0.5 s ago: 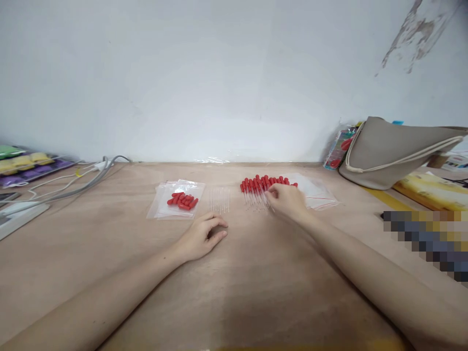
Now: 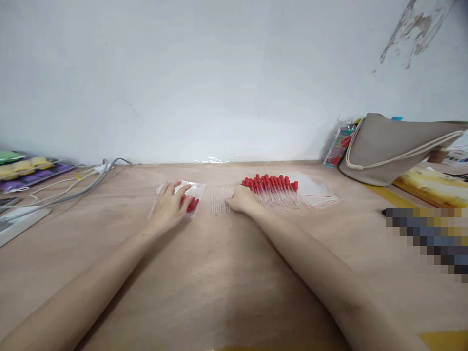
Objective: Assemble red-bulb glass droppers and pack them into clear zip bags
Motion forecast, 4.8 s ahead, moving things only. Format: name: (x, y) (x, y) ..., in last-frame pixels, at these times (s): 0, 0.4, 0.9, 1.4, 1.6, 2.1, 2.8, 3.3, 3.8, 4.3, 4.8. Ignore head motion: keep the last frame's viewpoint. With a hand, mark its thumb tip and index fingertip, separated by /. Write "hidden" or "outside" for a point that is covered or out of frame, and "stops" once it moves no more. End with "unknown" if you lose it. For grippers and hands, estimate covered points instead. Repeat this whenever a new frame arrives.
red rubber bulb: hidden hidden hidden (223, 222) (226, 228) (220, 221) (225, 229) (225, 236) (227, 239) (226, 233) (241, 183)
clear glass dropper tube: hidden hidden hidden hidden hidden (252, 194) (243, 227) (241, 235) (242, 238) (238, 233) (246, 196)
left hand: (192, 195)/(192, 187) (199, 203)/(200, 194) (202, 197)/(204, 199) (215, 223)/(225, 219) (223, 233)/(226, 225) (224, 223)/(225, 220) (229, 231)/(233, 228) (231, 237)/(234, 236) (234, 241)/(235, 242) (230, 237)/(233, 234) (227, 234)/(227, 237)
right hand: (230, 200)/(232, 197) (232, 201)/(236, 197) (237, 206)/(236, 200) (239, 204)/(241, 199) (240, 211)/(239, 203) (255, 198)/(255, 197) (254, 232)/(248, 230) (251, 238)/(244, 238) (247, 237)/(246, 241) (241, 235)/(244, 245) (245, 193)/(248, 199)

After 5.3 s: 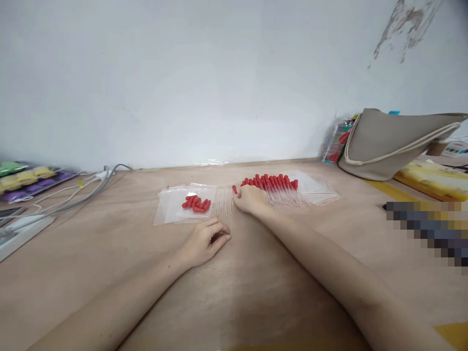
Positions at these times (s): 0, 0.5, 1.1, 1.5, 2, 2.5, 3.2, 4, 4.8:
red rubber bulb: hidden hidden hidden (206, 211) (230, 225) (229, 231) (229, 239) (238, 183) (239, 185)
clear glass dropper tube: hidden hidden (271, 204) (263, 208) (244, 225) (243, 232) (241, 238) (243, 193) hidden
left hand: (228, 236)/(229, 237) (226, 231)/(227, 230) (200, 209)/(199, 210) (203, 213)/(205, 214) (229, 229)/(235, 226) (233, 232)/(236, 231) (235, 240)/(238, 240) (227, 235)/(233, 231) (227, 236)/(233, 232)
right hand: (237, 195)/(240, 195) (233, 197)/(236, 195) (275, 211)/(270, 203) (270, 215)/(264, 213) (254, 231)/(249, 229) (252, 237)/(248, 238) (245, 238)/(246, 241) (242, 192)/(245, 199) (233, 198)/(234, 198)

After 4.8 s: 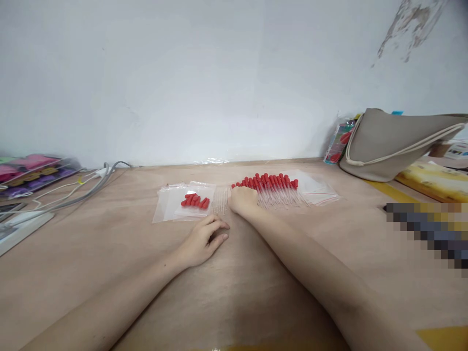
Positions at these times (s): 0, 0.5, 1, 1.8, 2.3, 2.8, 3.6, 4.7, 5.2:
red rubber bulb: hidden hidden hidden (224, 227) (222, 223) (230, 232) (228, 236) (234, 188) (234, 188)
clear glass dropper tube: hidden (247, 200) (258, 211) (240, 222) (238, 224) (239, 230) (238, 234) (238, 198) hidden
left hand: (226, 235)/(232, 231) (200, 206)/(210, 204) (200, 206)/(209, 206) (229, 231)/(226, 221) (228, 225)/(230, 223) (230, 234)/(233, 232) (231, 238)/(235, 235) (226, 234)/(232, 233) (203, 205)/(205, 195)
right hand: (232, 197)/(234, 197) (250, 202)/(254, 202) (262, 214)/(258, 211) (252, 227)/(243, 222) (247, 229)/(238, 225) (249, 227)/(244, 229) (243, 234)/(243, 239) (233, 190)/(239, 192) (230, 198)/(231, 196)

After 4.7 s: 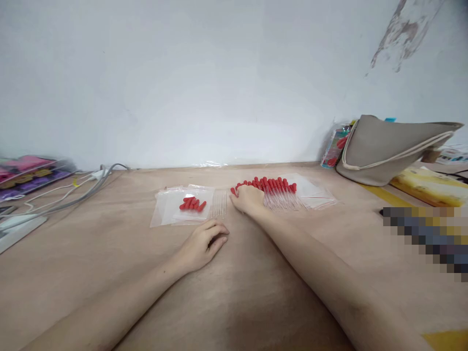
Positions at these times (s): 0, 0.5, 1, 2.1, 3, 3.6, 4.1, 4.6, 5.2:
red rubber bulb: hidden hidden (210, 204) (225, 225) (225, 234) (225, 239) (249, 194) (240, 188) hidden
clear glass dropper tube: hidden hidden (248, 200) (243, 223) (242, 232) (239, 237) (257, 206) hidden hidden
left hand: (226, 238)/(231, 237) (203, 208)/(204, 199) (212, 209)/(208, 206) (227, 228)/(231, 226) (230, 238)/(233, 238) (231, 242)/(234, 239) (224, 230)/(226, 223) (227, 238)/(227, 238) (207, 209)/(204, 213)
right hand: (232, 193)/(238, 195) (229, 201)/(230, 199) (251, 204)/(255, 205) (252, 228)/(248, 227) (250, 233)/(245, 235) (243, 237)/(243, 241) (258, 206)/(260, 214) (241, 191)/(248, 197) (233, 202)/(235, 201)

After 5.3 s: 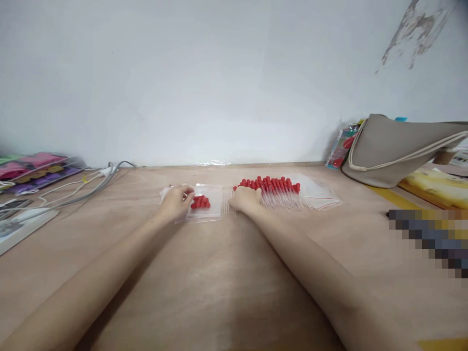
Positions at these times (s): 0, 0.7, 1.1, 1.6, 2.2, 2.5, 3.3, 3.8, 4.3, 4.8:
red rubber bulb: (186, 192) (196, 186) (226, 230) (227, 229) (227, 238) (227, 239) (258, 181) hidden hidden hidden
clear glass dropper tube: hidden (246, 184) (251, 224) (243, 230) (241, 237) (240, 237) hidden hidden hidden hidden
left hand: (195, 193)/(196, 196) (198, 188)/(197, 181) (231, 235)/(231, 233) (232, 232)/(232, 232) (234, 242)/(235, 242) (234, 241)/(234, 241) (223, 234)/(227, 228) (223, 235)/(226, 232) (215, 216)/(215, 216) (207, 199)/(209, 204)
right hand: (234, 200)/(236, 199) (245, 188)/(248, 191) (259, 229)/(253, 227) (249, 235)/(245, 234) (246, 237)/(242, 239) (244, 237)/(241, 240) (256, 188)/(257, 195) (243, 190)/(247, 194) (234, 199)/(234, 200) (263, 221)/(265, 227)

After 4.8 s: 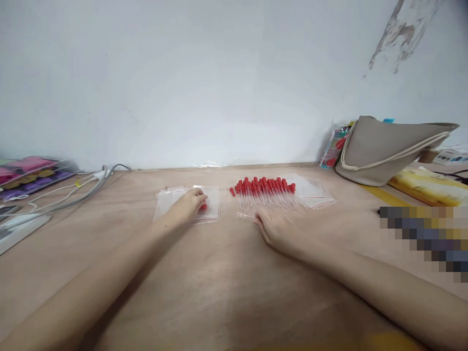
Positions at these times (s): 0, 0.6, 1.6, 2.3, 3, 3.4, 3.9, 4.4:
red rubber bulb: hidden (197, 193) (226, 229) (227, 237) (226, 241) (247, 197) (250, 186) hidden
clear glass dropper tube: (248, 215) (262, 215) (242, 232) (242, 235) (239, 238) (256, 208) hidden hidden
left hand: (204, 202)/(206, 207) (196, 200)/(204, 200) (230, 231)/(234, 231) (234, 240)/(235, 242) (233, 243)/(236, 243) (225, 241)/(228, 230) (225, 242)/(229, 239) (227, 242)/(230, 240)
right hand: (259, 222)/(262, 227) (263, 223)/(257, 216) (248, 236)/(250, 238) (250, 236)/(251, 238) (243, 237)/(250, 245) (257, 213)/(258, 221) (250, 190)/(257, 197) (229, 196)/(233, 200)

